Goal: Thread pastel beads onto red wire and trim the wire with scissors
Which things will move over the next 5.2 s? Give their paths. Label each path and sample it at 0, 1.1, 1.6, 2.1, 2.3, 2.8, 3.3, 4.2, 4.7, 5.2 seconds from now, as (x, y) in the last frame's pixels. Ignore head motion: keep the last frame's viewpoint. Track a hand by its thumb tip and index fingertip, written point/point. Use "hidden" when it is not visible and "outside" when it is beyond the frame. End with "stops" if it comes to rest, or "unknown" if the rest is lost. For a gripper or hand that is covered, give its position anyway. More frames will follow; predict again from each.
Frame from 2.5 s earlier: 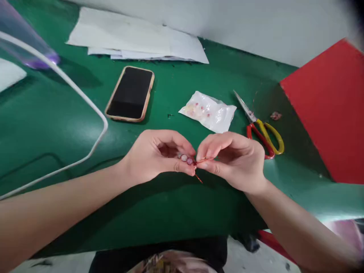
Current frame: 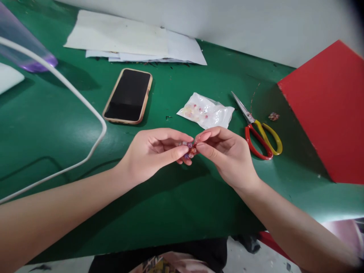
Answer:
red wire loop with pastel beads: (189, 149) (193, 141) (192, 142) (193, 145) (193, 145) (193, 145) (195, 138) (192, 147) (191, 151) (190, 147)
left hand: (189, 148)/(193, 143) (188, 147)/(190, 132) (188, 151)/(189, 138) (187, 153)/(188, 140) (188, 153)/(188, 142) (188, 153)/(186, 142) (187, 142)/(188, 129) (188, 140)/(190, 137) (193, 147)/(190, 143) (189, 152)/(189, 140)
right hand: (198, 147)/(202, 140) (200, 137)/(200, 135) (190, 160)/(193, 133) (190, 161)/(197, 135) (190, 160)/(197, 136) (189, 160)/(197, 137) (196, 151)/(197, 127) (194, 153)/(188, 140) (193, 154)/(187, 144) (192, 154)/(188, 143)

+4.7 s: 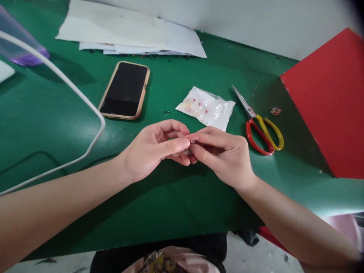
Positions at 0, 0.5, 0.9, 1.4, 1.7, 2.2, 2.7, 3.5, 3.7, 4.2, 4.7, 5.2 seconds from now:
red wire loop with pastel beads: (191, 146) (189, 142) (188, 143) (189, 143) (194, 134) (193, 137) (193, 138) (192, 141) (193, 141) (194, 142) (186, 137) (185, 140)
left hand: (192, 142)/(189, 138) (189, 147)/(188, 135) (188, 149)/(185, 140) (189, 149)/(185, 144) (188, 140)/(186, 126) (193, 149)/(194, 134) (192, 147)/(190, 132) (196, 156)/(195, 139) (195, 155)/(195, 140) (195, 148)/(198, 135) (191, 145)/(192, 135) (189, 142)/(190, 140)
right hand: (193, 149)/(186, 139) (192, 149)/(187, 138) (190, 149)/(188, 140) (190, 149)/(190, 140) (195, 142)/(195, 125) (195, 150)/(194, 151) (203, 141)/(200, 141) (197, 147)/(196, 150) (198, 143)/(198, 149) (200, 145)/(200, 152) (196, 145)/(191, 145) (196, 147)/(190, 149)

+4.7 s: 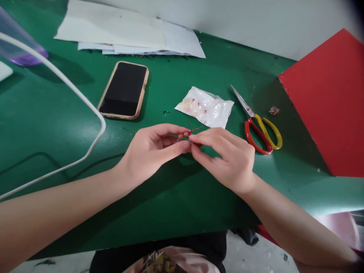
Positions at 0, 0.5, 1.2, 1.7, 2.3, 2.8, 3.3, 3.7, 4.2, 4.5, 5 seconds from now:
red wire loop with pastel beads: (185, 136) (184, 139) (186, 143) (188, 144) (189, 142) (190, 145) (190, 152) (188, 146) (182, 136) (183, 139) (184, 141)
left hand: (190, 144)/(191, 134) (188, 141)/(190, 139) (187, 141)/(190, 143) (187, 139)/(189, 139) (187, 140)/(190, 136) (190, 144)/(193, 140) (192, 148)/(194, 146) (190, 139)/(184, 132) (189, 142)/(188, 133) (191, 145)/(190, 137) (185, 144)/(188, 143)
right hand: (195, 144)/(190, 144) (195, 146)/(190, 148) (197, 149)/(192, 151) (198, 148)/(194, 150) (194, 143)/(196, 142) (195, 143)/(197, 143) (193, 145)/(194, 146) (194, 143)/(192, 132) (201, 135)/(198, 124) (199, 136)/(197, 151) (196, 145)/(196, 146)

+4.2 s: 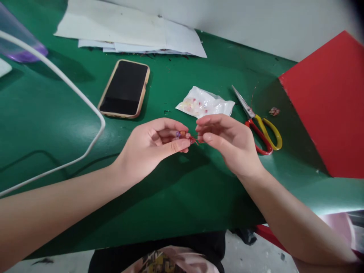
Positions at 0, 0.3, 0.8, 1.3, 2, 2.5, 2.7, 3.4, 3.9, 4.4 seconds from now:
red wire loop with pastel beads: (183, 136) (185, 139) (185, 140) (184, 138) (185, 141) (189, 146) (189, 147) (186, 143) (186, 141) (187, 138)
left hand: (190, 142)/(189, 133) (192, 145)/(191, 136) (186, 144)/(189, 143) (187, 144)/(188, 138) (188, 146)/(192, 140) (191, 152)/(195, 149) (192, 153)/(196, 150) (195, 151)/(195, 147) (195, 147)/(194, 144) (193, 143)/(192, 139)
right hand: (203, 135)/(199, 124) (200, 136)/(198, 151) (197, 145)/(197, 146) (202, 130)/(197, 144) (198, 146)/(194, 146) (201, 156)/(194, 157) (201, 156)/(197, 160) (198, 151)/(201, 158) (199, 148)/(200, 152) (202, 149)/(199, 150)

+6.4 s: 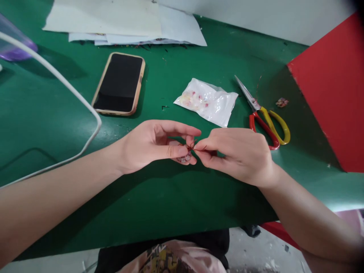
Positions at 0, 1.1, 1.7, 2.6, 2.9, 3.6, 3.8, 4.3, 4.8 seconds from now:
red wire loop with pastel beads: (186, 153) (185, 146) (185, 147) (185, 144) (185, 145) (184, 134) (185, 135) (192, 149) (192, 156)
left hand: (190, 152)/(200, 136) (190, 145)/(188, 129) (189, 152)/(192, 132) (191, 149)/(185, 144) (190, 150)/(184, 143) (188, 140)/(188, 135) (189, 140)/(188, 136) (194, 157)/(198, 141) (195, 161)/(195, 154)
right hand: (198, 149)/(197, 154) (196, 141)/(196, 134) (188, 153)/(192, 152) (192, 147)/(188, 147) (191, 151)/(191, 146) (196, 140)/(193, 135) (205, 130)/(193, 130) (202, 143)/(197, 154) (197, 162)/(195, 162)

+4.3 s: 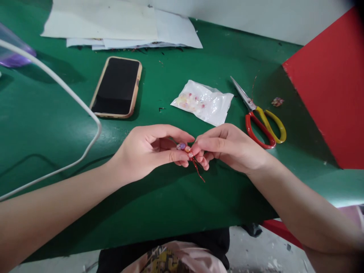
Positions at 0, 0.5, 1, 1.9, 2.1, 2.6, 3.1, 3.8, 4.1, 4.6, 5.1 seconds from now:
red wire loop with pastel beads: (187, 149) (187, 156) (187, 158) (184, 142) (182, 138) (180, 139) (182, 145) (182, 144) (181, 145) (181, 145) (182, 142)
left hand: (190, 157)/(193, 142) (191, 162)/(191, 154) (191, 163)/(190, 157) (189, 148)/(187, 142) (186, 145)/(181, 138) (184, 145)/(184, 140) (182, 147)/(184, 146) (182, 144)/(183, 146) (181, 144)/(182, 146) (180, 144)/(182, 147) (180, 144)/(185, 144)
right hand: (197, 144)/(193, 155) (193, 162)/(191, 162) (192, 166)/(192, 164) (196, 134)/(193, 135) (210, 128)/(208, 115) (193, 143)/(189, 142) (191, 147)/(185, 150) (196, 148)/(192, 152) (195, 148)/(190, 153) (194, 150)/(188, 155) (193, 145)/(190, 149)

